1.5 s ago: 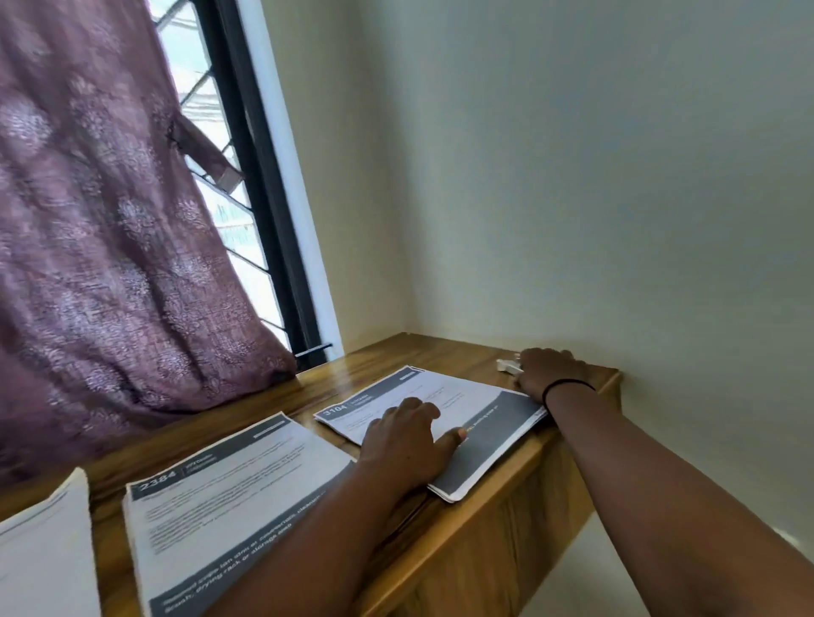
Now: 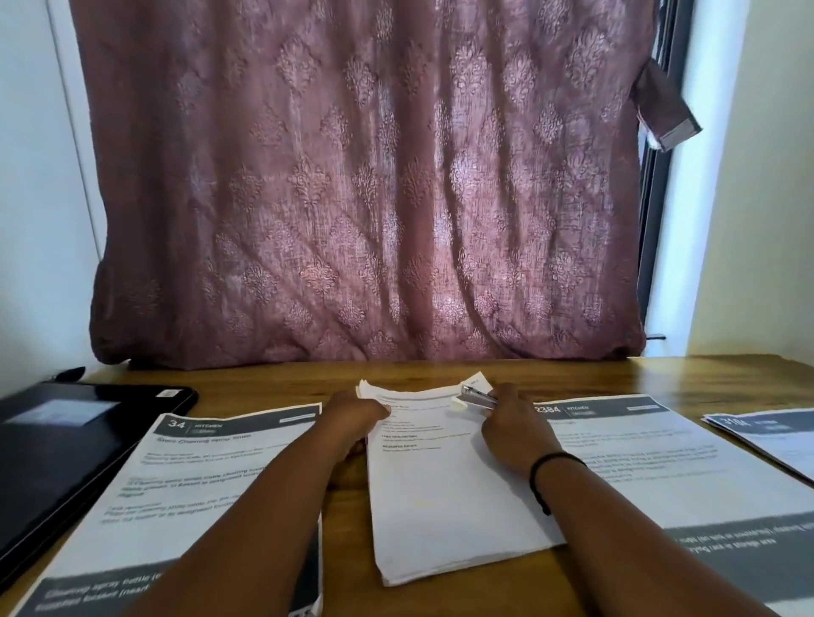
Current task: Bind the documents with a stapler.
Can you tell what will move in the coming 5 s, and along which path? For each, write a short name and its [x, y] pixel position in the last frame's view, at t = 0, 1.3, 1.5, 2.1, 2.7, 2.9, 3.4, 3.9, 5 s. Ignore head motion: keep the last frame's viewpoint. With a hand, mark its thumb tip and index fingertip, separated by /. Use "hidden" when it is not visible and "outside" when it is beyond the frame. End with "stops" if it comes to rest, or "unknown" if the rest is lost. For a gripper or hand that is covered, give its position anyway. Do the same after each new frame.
small metal stapler with white tip: [476, 398] [581, 309] [548, 333] [566, 337] [522, 364] [542, 358] [563, 353] [557, 350] [564, 364]
plain white printed paper stack: [445, 477] [465, 322] [455, 340] [398, 321] [432, 334] [440, 336] [443, 353] [450, 333] [451, 385]
left hand: [392, 405]/[374, 401] [415, 269]/[407, 253] [419, 327]/[410, 300] [346, 318]/[349, 317] [401, 348]/[402, 336] [343, 330]/[348, 325] [351, 353]/[356, 364] [378, 350]/[378, 347] [366, 430]/[384, 390]
right hand: [499, 415]/[495, 395] [527, 297]/[541, 325] [503, 324]/[535, 362] [523, 331]/[533, 352] [493, 365]/[495, 365] [513, 359]/[520, 350] [532, 353]/[541, 345] [532, 346]/[541, 347] [536, 383]/[550, 391]

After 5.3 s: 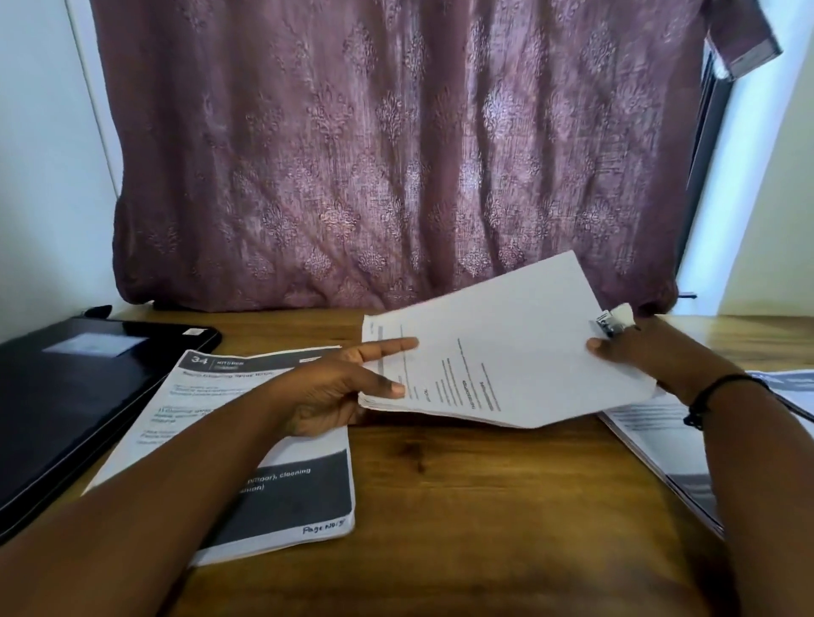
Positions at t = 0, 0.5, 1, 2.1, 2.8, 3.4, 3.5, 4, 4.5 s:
small metal stapler with white tip: [614, 322] [603, 317] [541, 294] [447, 357] [434, 362] [425, 368] [424, 370] stops
plain white printed paper stack: [502, 350] [497, 360] [432, 341] [400, 234] [379, 295] stops
left hand: [405, 398]/[426, 352] [421, 428]/[448, 393] [410, 392]/[426, 353] [416, 339]/[413, 282] [410, 336]/[406, 276] [385, 328]/[405, 283] [385, 327]/[406, 280] [383, 333]/[405, 286] [387, 341]/[407, 290]
right hand: [582, 343]/[601, 342] [583, 330]/[591, 326] [498, 297]/[516, 312] [426, 325]/[406, 327] [422, 337]/[403, 339] [416, 345]/[394, 344] [414, 346]/[394, 346] [404, 347]/[393, 345] [403, 347]/[394, 348]

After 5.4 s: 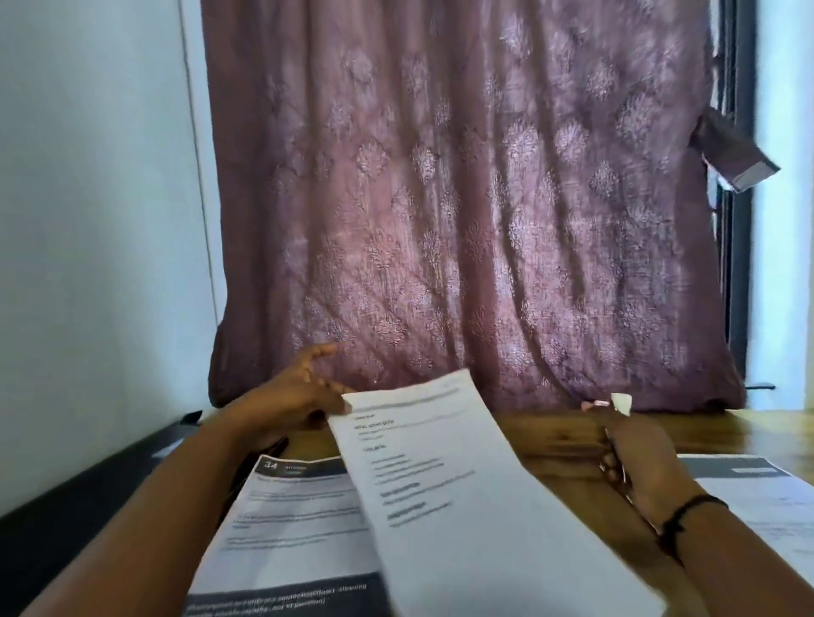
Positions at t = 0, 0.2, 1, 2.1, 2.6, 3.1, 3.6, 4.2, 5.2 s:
small metal stapler with white tip: [616, 407] [572, 438] [596, 452] outside outside outside outside outside [750, 500]
plain white printed paper stack: [464, 509] [401, 565] [531, 535] [490, 493] stops
paper stack headed 2384: [757, 509] [757, 509] [757, 509] [757, 509] [780, 555] [760, 431] [751, 411] [629, 412] [553, 504]
left hand: [355, 417]/[345, 352] [375, 441]/[368, 401] [460, 420]/[412, 401] [711, 489]/[680, 495] [766, 506]/[771, 520] [724, 411]/[719, 387] [737, 427]/[730, 401] [571, 405]/[578, 392] [387, 531]/[357, 448]
right hand: [582, 405]/[597, 423] [550, 446]/[559, 452] [588, 485]/[599, 484] outside outside outside outside outside [708, 532]/[732, 544]

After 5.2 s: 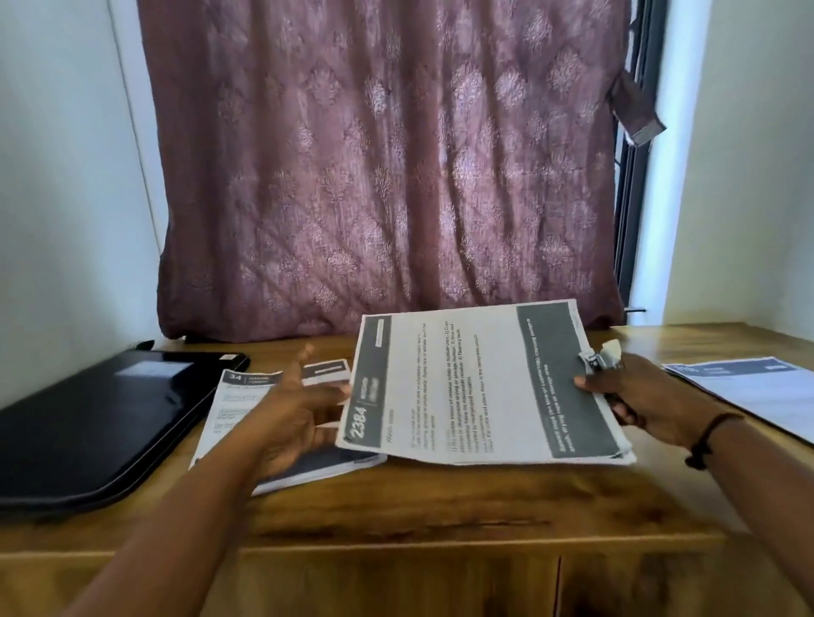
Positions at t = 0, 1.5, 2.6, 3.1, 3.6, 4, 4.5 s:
small metal stapler with white tip: [602, 360] [486, 454] [475, 464] [470, 465] [622, 423] [640, 412] [773, 397]
paper stack headed 2384: [477, 384] [428, 390] [442, 398] [437, 396] [424, 333] [543, 475] [663, 425]
left hand: [355, 394]/[326, 342] [441, 436]/[429, 377] [449, 441]/[451, 376] [437, 453]/[450, 381] [390, 365]/[401, 299] [419, 399]/[421, 357] [542, 327]/[496, 300]
right hand: [575, 384]/[588, 388] [468, 447]/[452, 439] [467, 456]/[444, 451] [453, 447]/[437, 448] [636, 370]/[585, 386] [601, 430]/[620, 429] [744, 430]/[766, 422]

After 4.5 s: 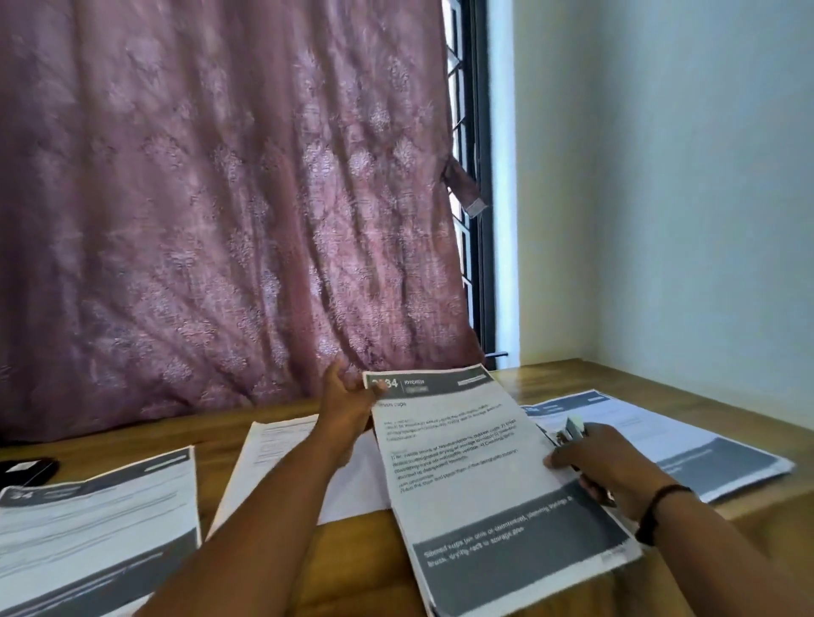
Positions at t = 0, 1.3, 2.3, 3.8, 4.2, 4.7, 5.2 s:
small metal stapler with white tip: [571, 435] [739, 421] [365, 400] [359, 379] [342, 374] [266, 595] [246, 584]
paper stack headed 2384: [490, 477] [478, 463] stops
paper stack headed 3104: [668, 439] [670, 431] [280, 418] [285, 474] [240, 490] [182, 510] [149, 517]
left hand: [388, 390]/[349, 365] [631, 426]/[578, 421] [252, 372]/[267, 362] [188, 553]/[221, 477] [195, 544]/[215, 501] [219, 535]/[214, 484] [215, 544]/[203, 478]
right hand: [555, 469]/[569, 460] [740, 460]/[748, 455] [334, 409]/[368, 351] [349, 412]/[362, 395] [304, 383]/[318, 393] [252, 544]/[222, 582] [235, 557]/[206, 556]

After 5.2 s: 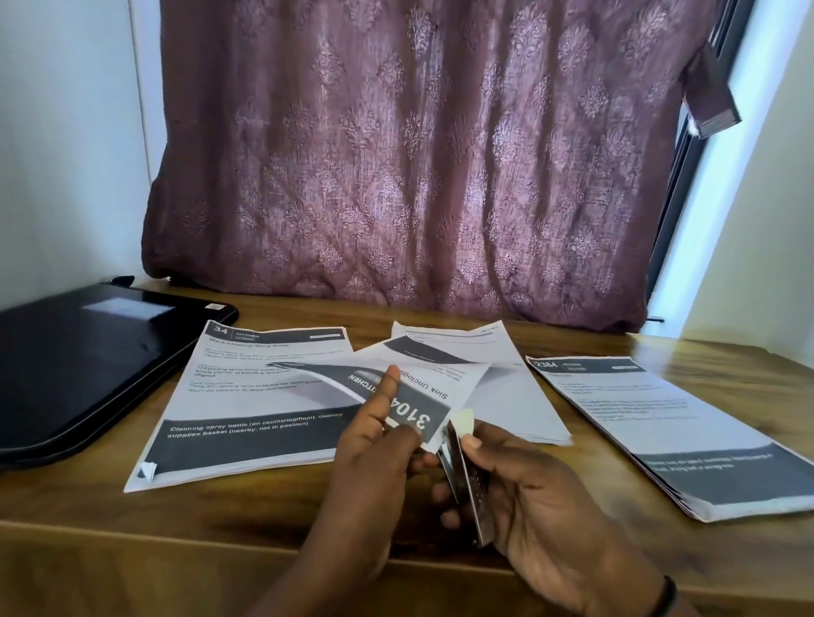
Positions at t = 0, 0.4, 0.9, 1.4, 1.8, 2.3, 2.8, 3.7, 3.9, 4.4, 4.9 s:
small metal stapler with white tip: [466, 477] [464, 472] [466, 473] [469, 483] [660, 397] [644, 409] outside outside [592, 360] [343, 354] [376, 338]
paper stack headed 3104: [401, 384] [408, 384] [414, 382] [417, 381] [468, 366] [519, 435] outside outside outside hidden hidden
paper stack headed 34: [248, 401] [248, 401] [248, 401] [248, 401] [248, 401] [248, 401] [248, 401] [248, 401] [248, 401] [258, 397] [269, 367]
left hand: [418, 427]/[408, 360] [443, 432]/[415, 356] [444, 440]/[434, 361] [423, 421]/[417, 353] [338, 345]/[370, 255] [448, 271]/[459, 257] [747, 328]/[738, 320] outside/[790, 423] [584, 397]/[561, 394] [224, 362]/[184, 346] [226, 336]/[234, 330]
right hand: [455, 448]/[423, 437] [457, 449]/[431, 433] [452, 452]/[429, 447] [450, 454]/[427, 450] [670, 321]/[603, 367] [589, 414]/[599, 392] outside [802, 394]/outside [563, 372]/[581, 378] [315, 370]/[336, 363] [346, 365]/[350, 364]

